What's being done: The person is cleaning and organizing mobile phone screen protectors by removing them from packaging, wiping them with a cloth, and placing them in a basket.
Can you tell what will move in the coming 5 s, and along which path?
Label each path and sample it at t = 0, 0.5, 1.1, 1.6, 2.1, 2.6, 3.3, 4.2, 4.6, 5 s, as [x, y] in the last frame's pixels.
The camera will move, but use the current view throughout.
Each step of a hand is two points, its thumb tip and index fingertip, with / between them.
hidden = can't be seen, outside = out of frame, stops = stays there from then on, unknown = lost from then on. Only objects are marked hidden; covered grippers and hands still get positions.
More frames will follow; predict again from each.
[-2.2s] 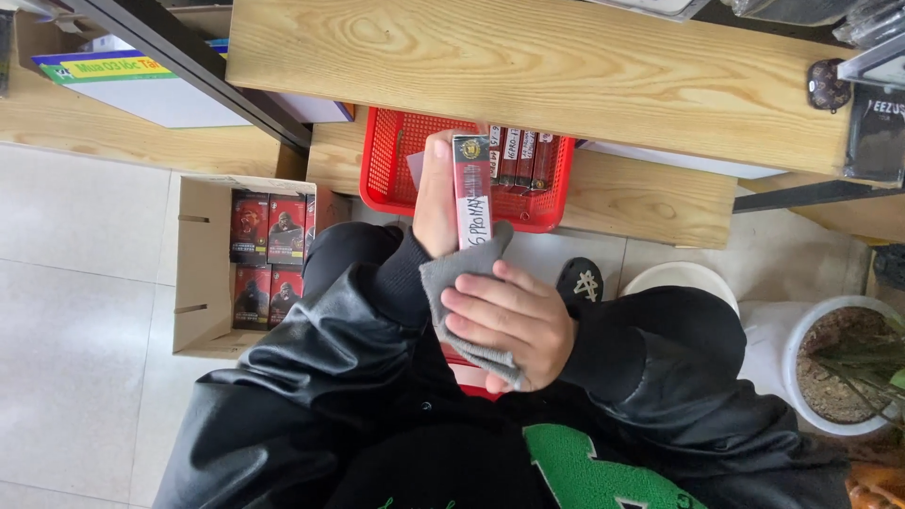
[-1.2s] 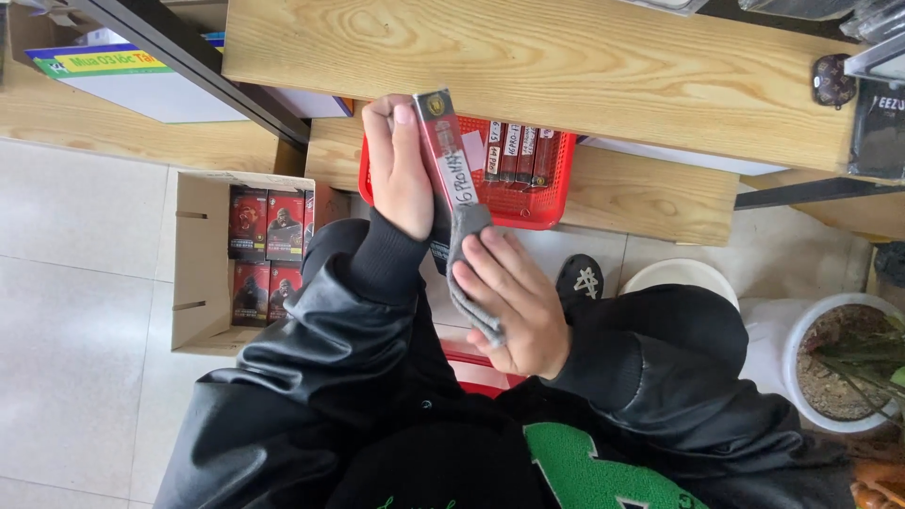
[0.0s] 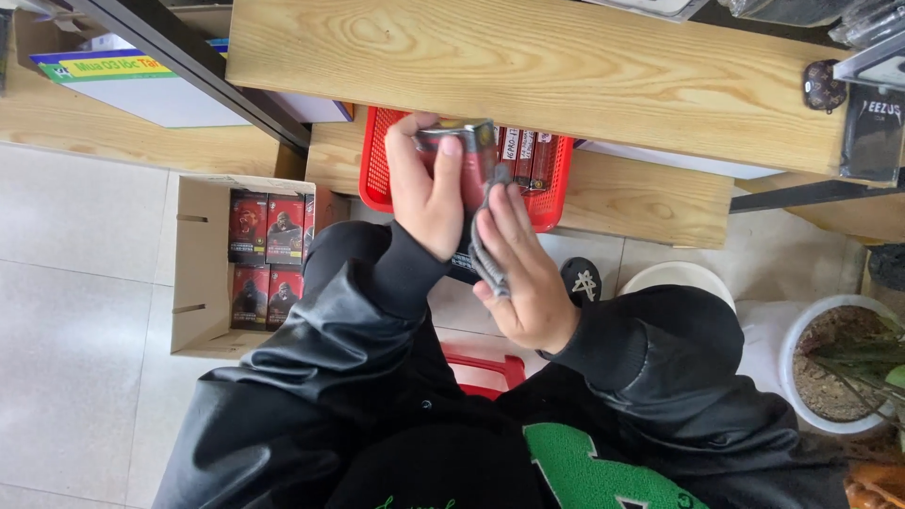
red and black screen protector box: [467, 191] [528, 250] [468, 201] [487, 306] [497, 167] [510, 241] [484, 306] [523, 226] [517, 227] [488, 215]
gray cleaning cloth: [489, 233] [581, 157] [542, 201] [537, 202] [496, 223] [577, 183] [514, 208] [582, 200] [574, 220] [597, 203]
left hand: [446, 144]/[433, 121] [519, 217]/[519, 153] [446, 143]/[461, 114] [486, 172]/[523, 168] [434, 147]/[490, 139] [470, 156]/[519, 149] [462, 170]/[508, 157] [531, 291]/[506, 152] [540, 289]/[493, 123] [428, 153]/[479, 109]
right hand: [479, 285]/[478, 218] [605, 196]/[602, 130] [526, 311]/[497, 229] [473, 297]/[469, 227] [454, 319]/[435, 257] [619, 175]/[576, 150] [479, 284]/[479, 212] [598, 257]/[553, 191] [598, 267]/[543, 209] [622, 215]/[575, 162]

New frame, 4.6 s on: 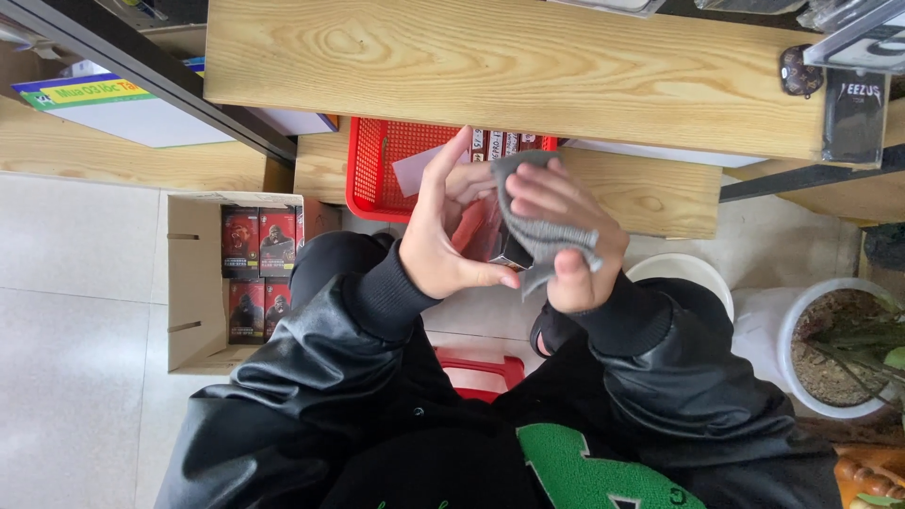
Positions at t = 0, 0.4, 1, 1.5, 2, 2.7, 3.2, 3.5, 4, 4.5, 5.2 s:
red and black screen protector box: [488, 229] [462, 218] [476, 309] [444, 188] [501, 168] [469, 169] [417, 129] [496, 183] [486, 187] [509, 190] [472, 167]
gray cleaning cloth: [542, 219] [565, 201] [503, 195] [553, 187] [627, 171] [612, 176] [548, 222] [644, 171] [561, 216] [594, 183] [745, 78]
left hand: [515, 290]/[458, 126] [396, 160]/[447, 113] [448, 181]/[480, 162] [371, 133]/[428, 103] [490, 198]/[478, 201] [467, 195]/[463, 147] [447, 177]/[435, 129] [507, 224]/[496, 176] [510, 216]/[503, 181] [516, 227]/[507, 199] [487, 200]/[460, 169]
right hand: [565, 265]/[513, 209] [590, 211]/[543, 160] [465, 279]/[455, 205] [615, 163]/[567, 140] [665, 191]/[632, 119] [618, 215]/[624, 138] [601, 186]/[535, 153] [706, 145]/[630, 104] [591, 170]/[551, 148] [632, 149]/[583, 124] [823, 76]/[765, 46]

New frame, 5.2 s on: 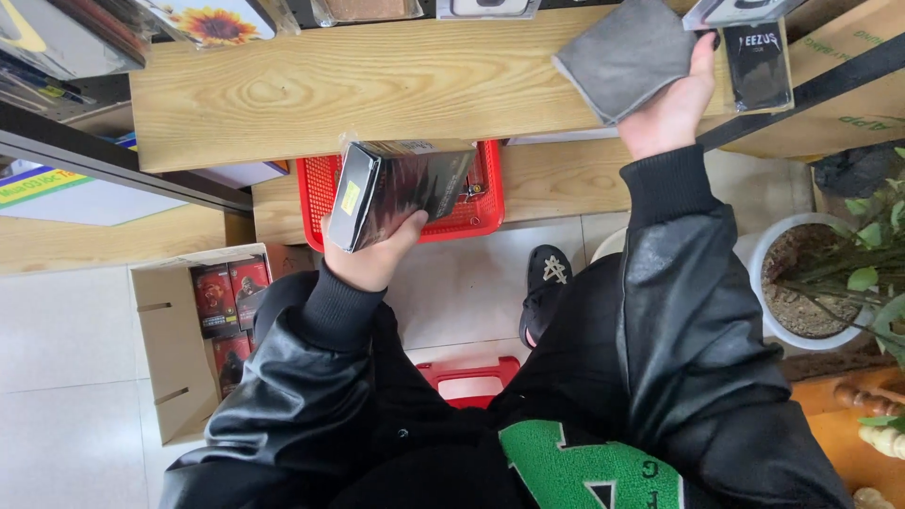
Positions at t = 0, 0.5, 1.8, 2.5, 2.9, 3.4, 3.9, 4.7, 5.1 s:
red and black screen protector box: [403, 187] [396, 181] [457, 165] [440, 166] [425, 161] [412, 169] [408, 151] [413, 158] [416, 161]
gray cleaning cloth: [626, 57] [596, 82] stops
stack of white-sleeved screen protectors: hidden hidden hidden hidden [441, 159] [440, 183] [457, 178] [470, 174] [485, 150]
left hand: [423, 215]/[393, 190] [416, 213]/[401, 203] [466, 215]/[437, 121] [446, 202]/[448, 132] [452, 179]/[399, 125] [473, 183]/[403, 159] [455, 164]/[445, 140] [452, 177]/[472, 136] [449, 176]/[484, 145]
right hand: [702, 39]/[648, 22] [697, 68]/[727, 53] [497, 156]/[495, 149] [503, 157]/[483, 143] [476, 220]/[478, 209] [466, 232]/[462, 191] [476, 195]/[464, 169] [471, 184]/[470, 161] [485, 182]/[486, 173]

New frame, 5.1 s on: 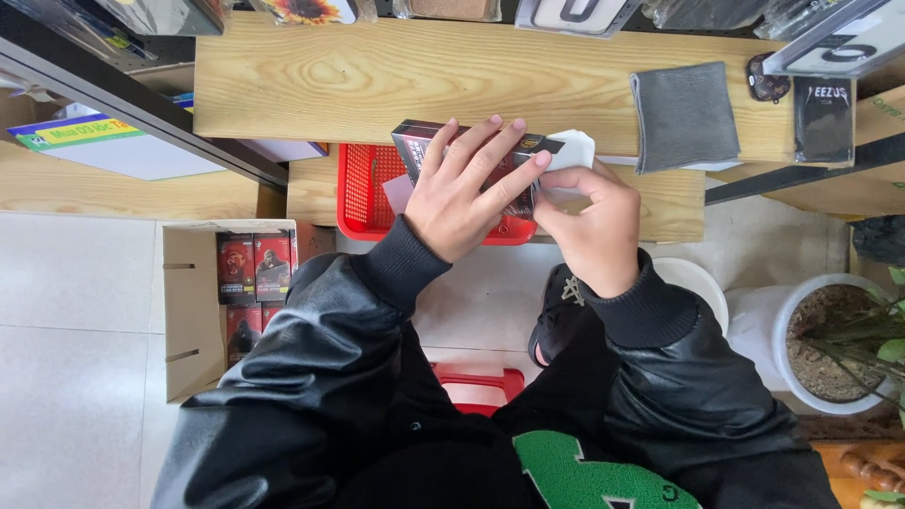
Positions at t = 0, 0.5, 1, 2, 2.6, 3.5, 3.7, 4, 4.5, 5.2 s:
red and black screen protector box: [474, 163] [442, 161] [416, 115] [387, 91] stops
stack of white-sleeved screen protectors: [536, 157] [555, 137] [594, 124] [521, 115] [517, 82] [510, 91] [497, 111] [500, 106] stops
left hand: [500, 181]/[547, 157] [467, 199]/[513, 124] [445, 119]/[394, 89] [505, 131]/[500, 114] [492, 105]/[490, 87] [489, 106]/[491, 92] [490, 119]/[482, 111] [491, 121]/[478, 98] [496, 123]/[479, 89] [482, 109]/[476, 88]
right hand: [537, 193]/[539, 184] [617, 149]/[625, 134] [680, 109]/[682, 94] [554, 85]/[573, 36] [528, 108]/[531, 75] [527, 118]/[527, 102] [517, 136]/[514, 126] [525, 118]/[525, 112] [533, 116]/[543, 97] [531, 118]/[554, 96]

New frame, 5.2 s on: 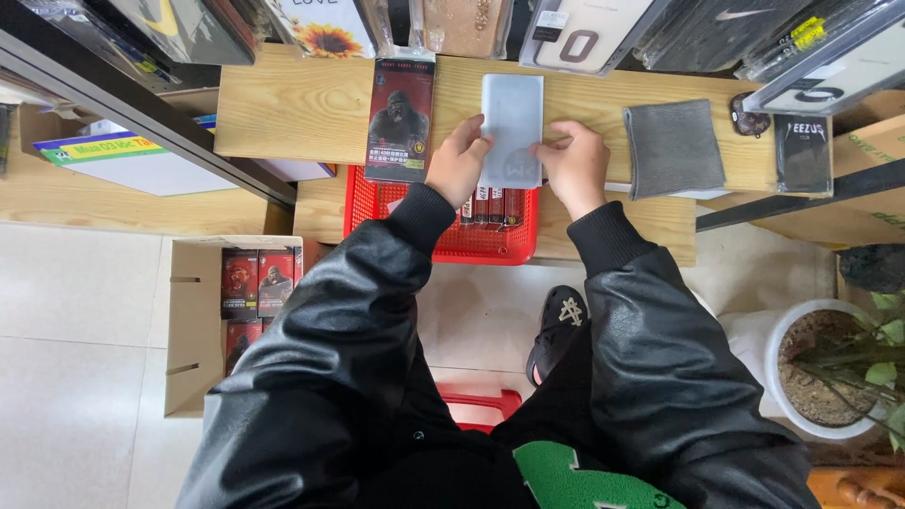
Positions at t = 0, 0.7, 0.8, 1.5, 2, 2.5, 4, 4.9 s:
single white protector sleeve: hidden hidden hidden [509, 176] [483, 224] [497, 238] [515, 289] [530, 311]
black glass screen protector: hidden hidden hidden hidden hidden [509, 161] [548, 210] [574, 224]
left hand: [487, 137]/[481, 118] [487, 137]/[482, 119] [487, 137]/[482, 119] [481, 141]/[486, 141] [447, 173]/[526, 176] [461, 193]/[541, 205] [536, 258]/[558, 273] [552, 288]/[584, 303]
right hand: [532, 147]/[553, 127] [521, 149]/[555, 124] [519, 152]/[555, 122] [525, 201]/[527, 201] [490, 312]/[479, 308] [488, 290]/[491, 297] [592, 245]/[517, 189] [616, 214]/[555, 175]

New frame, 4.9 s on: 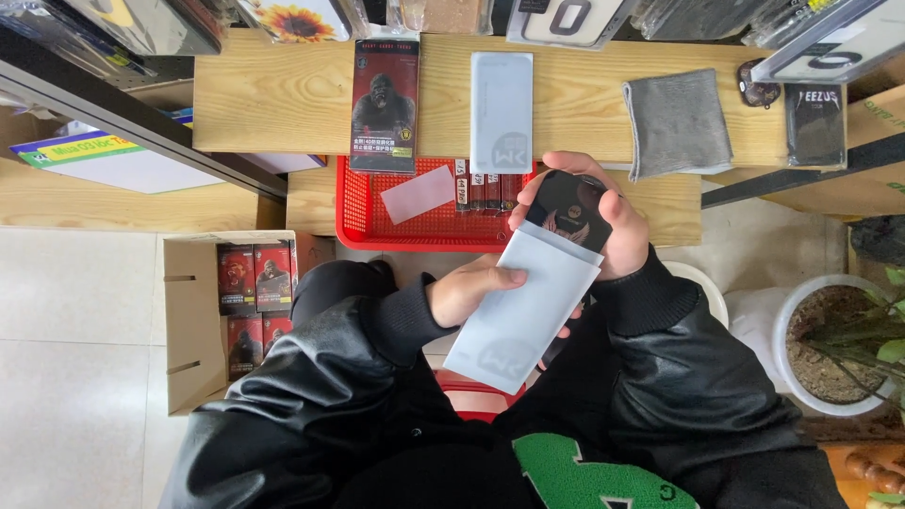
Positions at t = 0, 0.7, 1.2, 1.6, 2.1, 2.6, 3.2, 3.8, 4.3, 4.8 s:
single white protector sleeve: [523, 308] [528, 317] [530, 316] [531, 318] [533, 319] [497, 344] [489, 264] [475, 238] [434, 208] [473, 237]
black glass screen protector: [570, 212] [605, 201] [587, 208] [590, 209] [653, 174] [527, 252] [494, 263] [480, 246] [440, 214] [472, 246]
left hand: [545, 285]/[581, 298] [531, 289]/[576, 294] [532, 279]/[582, 260] [532, 280]/[583, 259] [530, 276]/[587, 284] [495, 216]/[563, 229] [462, 197]/[524, 207] [435, 180]/[477, 172] [380, 147]/[468, 146] [431, 185]/[480, 172]
right hand: [615, 202]/[548, 160] [695, 147]/[605, 121] [665, 159]/[572, 143] [673, 156]/[577, 140] [778, 112]/[687, 82] [611, 159]/[537, 153] [583, 200]/[528, 149] [503, 265]/[483, 181] [464, 356]/[419, 289] [503, 262]/[482, 178]

